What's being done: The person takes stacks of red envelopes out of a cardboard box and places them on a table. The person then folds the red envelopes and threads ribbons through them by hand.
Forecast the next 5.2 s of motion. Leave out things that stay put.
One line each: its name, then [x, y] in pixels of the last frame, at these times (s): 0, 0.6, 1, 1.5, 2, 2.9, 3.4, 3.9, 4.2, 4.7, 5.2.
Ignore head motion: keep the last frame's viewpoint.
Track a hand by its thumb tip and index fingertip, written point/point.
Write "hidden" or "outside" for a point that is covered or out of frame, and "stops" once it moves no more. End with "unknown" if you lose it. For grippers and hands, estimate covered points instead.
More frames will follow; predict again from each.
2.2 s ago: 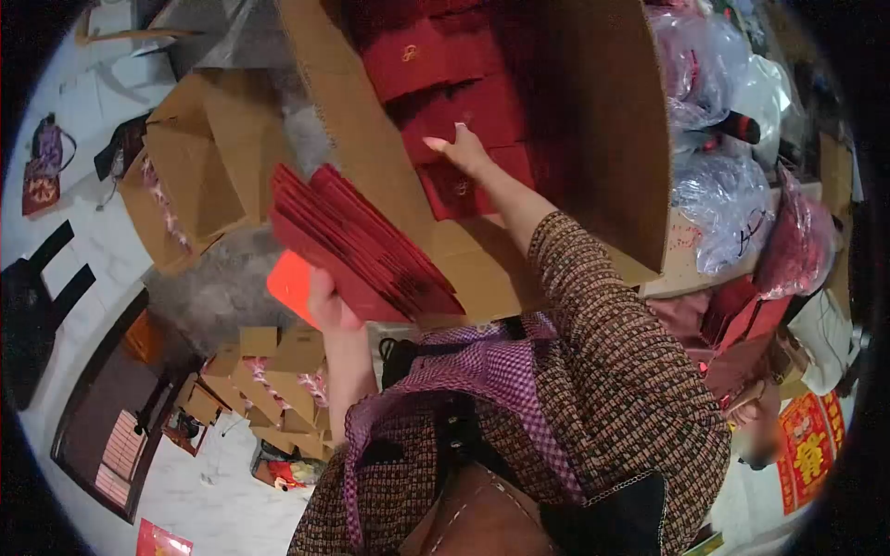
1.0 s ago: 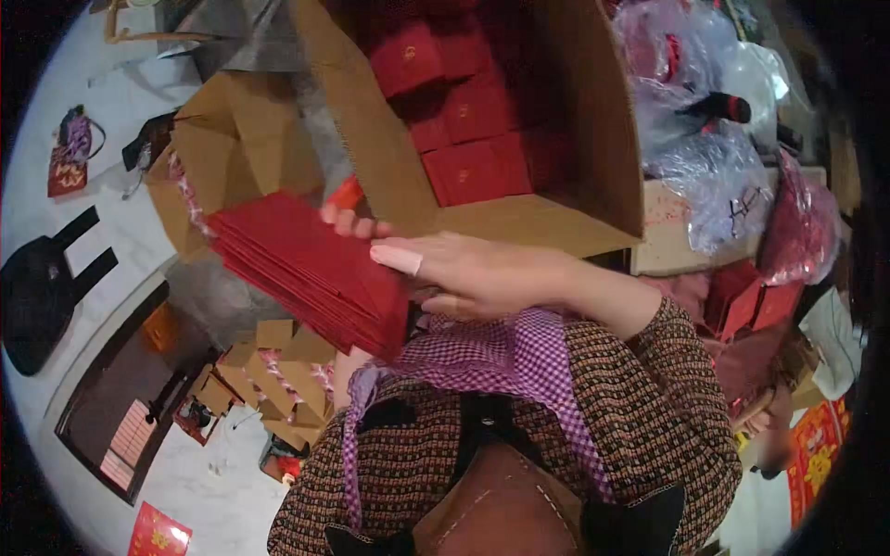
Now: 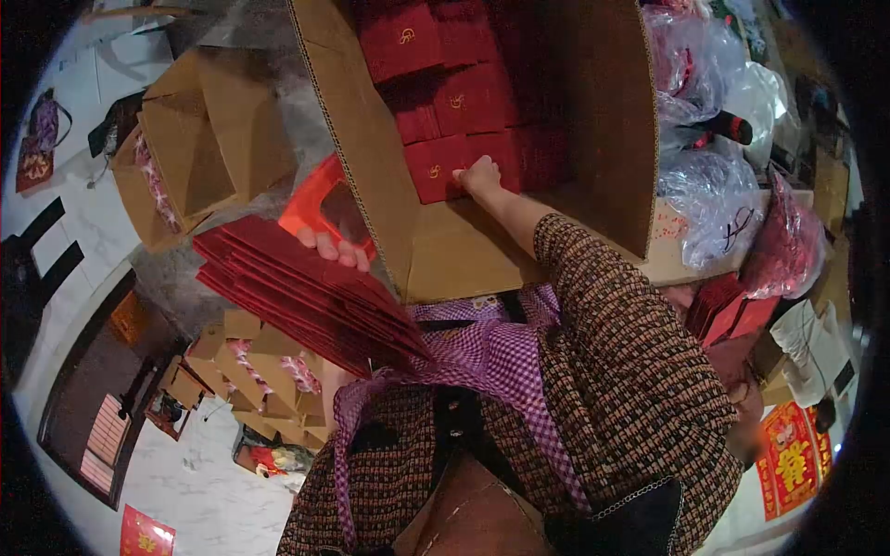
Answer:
stack of red paper envelopes: [306, 295] [306, 291] [306, 287] [307, 286] [584, 292] [669, 424] [676, 443] [662, 374] [659, 365] [674, 400] [669, 391]
small bundle of red envelopes: [456, 165] [478, 163] [469, 160] [489, 145] [663, 292] hidden hidden hidden hidden hidden hidden
left hand: [283, 261]/[309, 245] [280, 260]/[305, 240] [280, 256]/[305, 238] [266, 271]/[295, 251] [503, 283]/[528, 228] [667, 418]/[691, 399] [669, 426]/[699, 422] [663, 375]/[686, 376] [658, 373]/[684, 367] [678, 392]/[690, 391] [680, 394]/[676, 380]
right hand: [452, 173]/[479, 163] [496, 172]/[511, 165] [483, 167]/[499, 164] [562, 171]/[565, 161] [652, 349]/[668, 343] [639, 440]/[663, 409] [653, 446]/[668, 450] [644, 387]/[660, 395] [641, 374]/[658, 383] [654, 421]/[668, 427] [647, 409]/[660, 410]

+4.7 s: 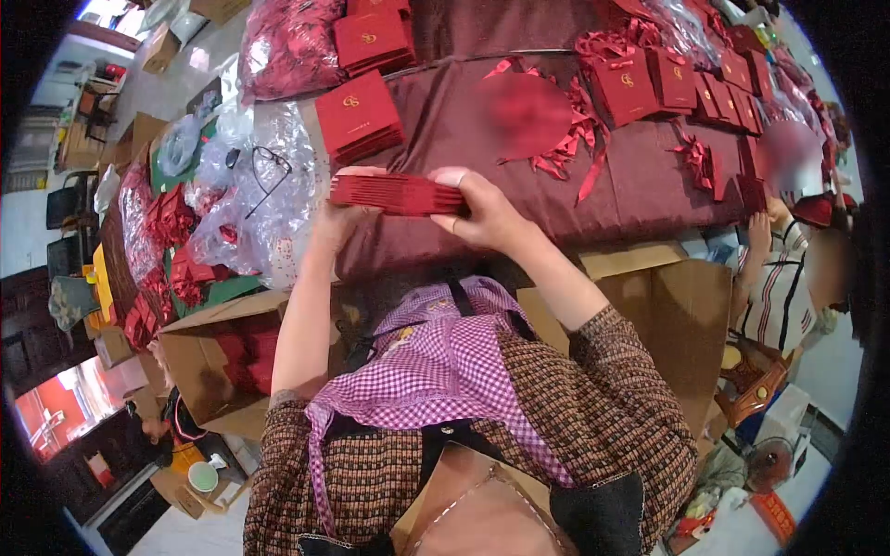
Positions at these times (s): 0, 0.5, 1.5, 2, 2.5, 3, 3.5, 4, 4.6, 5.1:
stack of red paper envelopes: [398, 195] [398, 202] [379, 187] [376, 189] [393, 182] stops
orange plastic stool: [443, 426] [443, 426] [443, 426] [443, 426] [443, 426] [443, 426] [410, 416] [380, 436] [439, 441] hidden
left hand: [382, 197]/[376, 174] [371, 203]/[382, 197] [360, 203]/[354, 177] [351, 201]/[341, 177] [318, 235]/[297, 215] [421, 283]/[421, 259] [474, 222]/[485, 188] [467, 214]/[485, 189] [486, 235]/[503, 213] [477, 246]/[495, 224]
right hand: [441, 215]/[441, 181] [428, 232]/[416, 214] [404, 209]/[424, 185] [442, 231]/[451, 216] [519, 334]/[517, 333] [504, 395]/[503, 396] [434, 431]/[433, 428] [445, 396]/[450, 393] [447, 407]/[447, 404] [488, 385]/[488, 378]

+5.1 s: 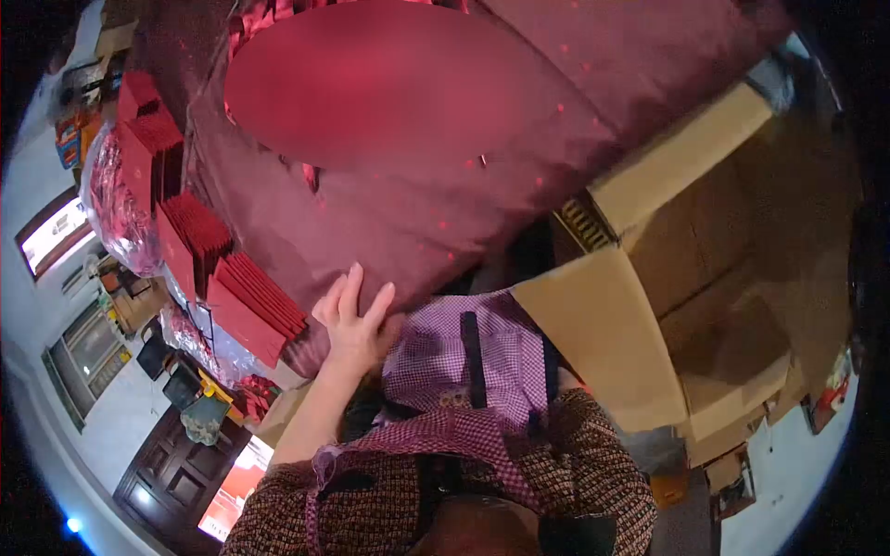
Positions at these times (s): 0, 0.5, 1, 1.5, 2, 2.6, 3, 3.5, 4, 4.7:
empty cardboard box: [688, 285] [688, 285] [688, 285] [688, 285] [688, 285] [688, 285] [717, 318] [694, 355] [541, 545] [541, 545]
left hand: [397, 317]/[392, 286] [412, 326]/[401, 288] [406, 319]/[400, 285] [381, 311]/[387, 285] [392, 317]/[395, 293] [401, 337]/[392, 318] [401, 346]/[392, 334] [398, 348]/[388, 333] [389, 371]/[373, 357] outside/[178, 549]
right hand: [555, 379]/[554, 368] [518, 339]/[521, 325] [429, 285]/[437, 266] [329, 291]/[339, 269] [406, 330]/[417, 315] [481, 317]/[488, 301] [613, 290]/[654, 249] [594, 302]/[599, 289] [555, 352]/[580, 329] [323, 402]/[302, 376]

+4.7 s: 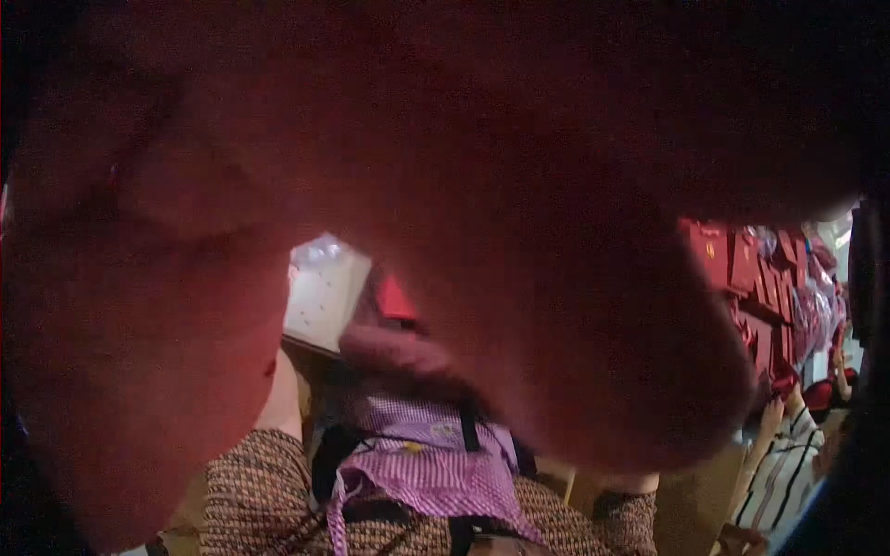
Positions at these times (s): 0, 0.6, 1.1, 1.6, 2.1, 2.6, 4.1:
stack of red paper envelopes: [396, 297] [396, 297] [444, 267] [420, 267] stops
thin stack of red envelopes: hidden [466, 268] [442, 260] [500, 282] [525, 305] [521, 303] [486, 288]
red envelope with gold logo: hidden hidden hidden [491, 277] [513, 298] [510, 291] [508, 307]
pile of red ribbons: [624, 270] [624, 270] [624, 270] [624, 270] [641, 270] [640, 283] [647, 305]
left hand: [112, 56]/[152, 2] [394, 239]/[398, 239] [397, 240]/[394, 231] [487, 278]/[474, 245] [528, 297]/[515, 268] [558, 357]/[561, 318] [515, 289]/[505, 268]
right hand: [584, 364]/[591, 340] [488, 272]/[486, 258] [454, 273]/[471, 247] [539, 306]/[543, 284] [597, 241]/[609, 230] [598, 274]/[588, 264] [587, 282]/[585, 268]

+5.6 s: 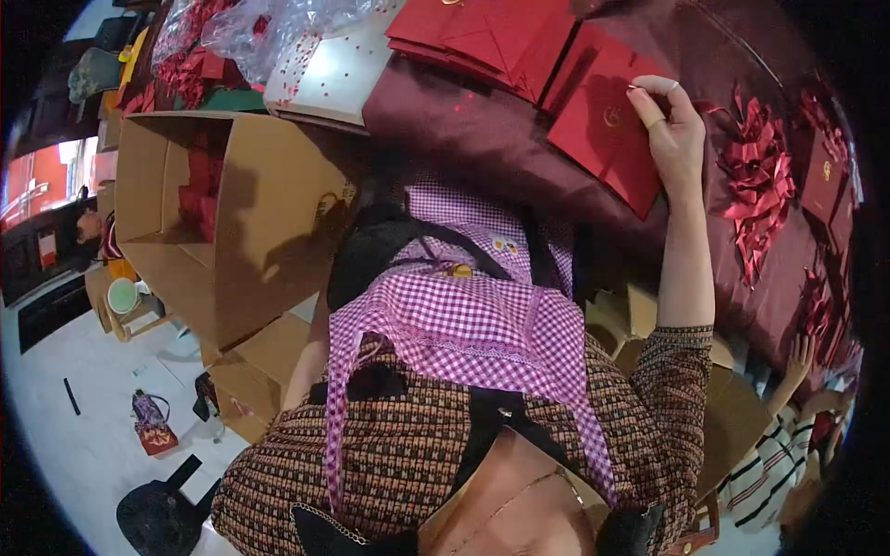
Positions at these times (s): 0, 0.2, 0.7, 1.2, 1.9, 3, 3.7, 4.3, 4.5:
red envelope with gold logo: [612, 122] [612, 122] [612, 122] [612, 122] [603, 121] [618, 120] [623, 119] [638, 93] [658, 97]
red satin ribbon: [702, 107] [712, 116] [740, 126] [733, 115] [718, 111] [739, 115] [765, 141] [788, 123] [726, 93]
left hand: [337, 262]/[351, 261] [347, 224]/[349, 231] [359, 232]/[369, 233] [562, 115]/[558, 106] [618, 100]/[612, 80] [651, 99]/[654, 75] [662, 89]/[677, 72] [687, 64]/[697, 52] [699, 65]/[705, 57]
right hand: [636, 92]/[640, 83] [640, 95]/[643, 85] [678, 93]/[679, 86] [663, 104]/[666, 97] [652, 103]/[657, 97] [668, 104]/[676, 102] [695, 99]/[701, 99] [705, 80]/[707, 82] [727, 98]/[733, 83]

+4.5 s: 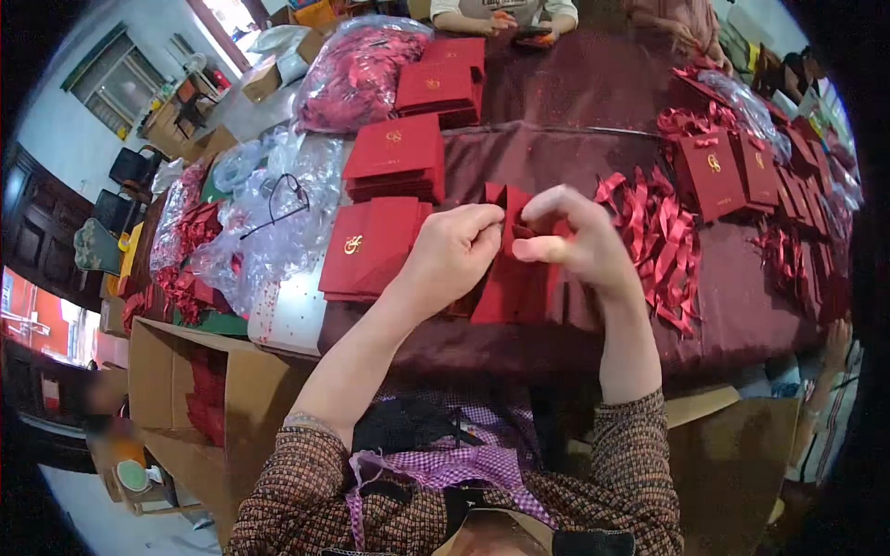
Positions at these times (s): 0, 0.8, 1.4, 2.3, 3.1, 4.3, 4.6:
red envelope with gold logo: [509, 257] [495, 259] [501, 265] [448, 221] [483, 217] [512, 225] [499, 224]
red satin ribbon: [528, 229] [490, 199] [527, 231] [524, 172] [493, 184] [530, 199] [514, 193]
left hand: [494, 228]/[500, 215] [433, 181]/[440, 185] [476, 249]/[472, 232] [420, 217]/[417, 220] [448, 223]/[453, 215] [482, 257]/[488, 245] [477, 246]/[481, 234]
right hand: [528, 235]/[534, 214] [554, 215]/[547, 210] [540, 210]/[537, 196] [634, 194]/[626, 162] [495, 243]/[493, 234] [498, 258]/[504, 256] [507, 250]/[510, 237]

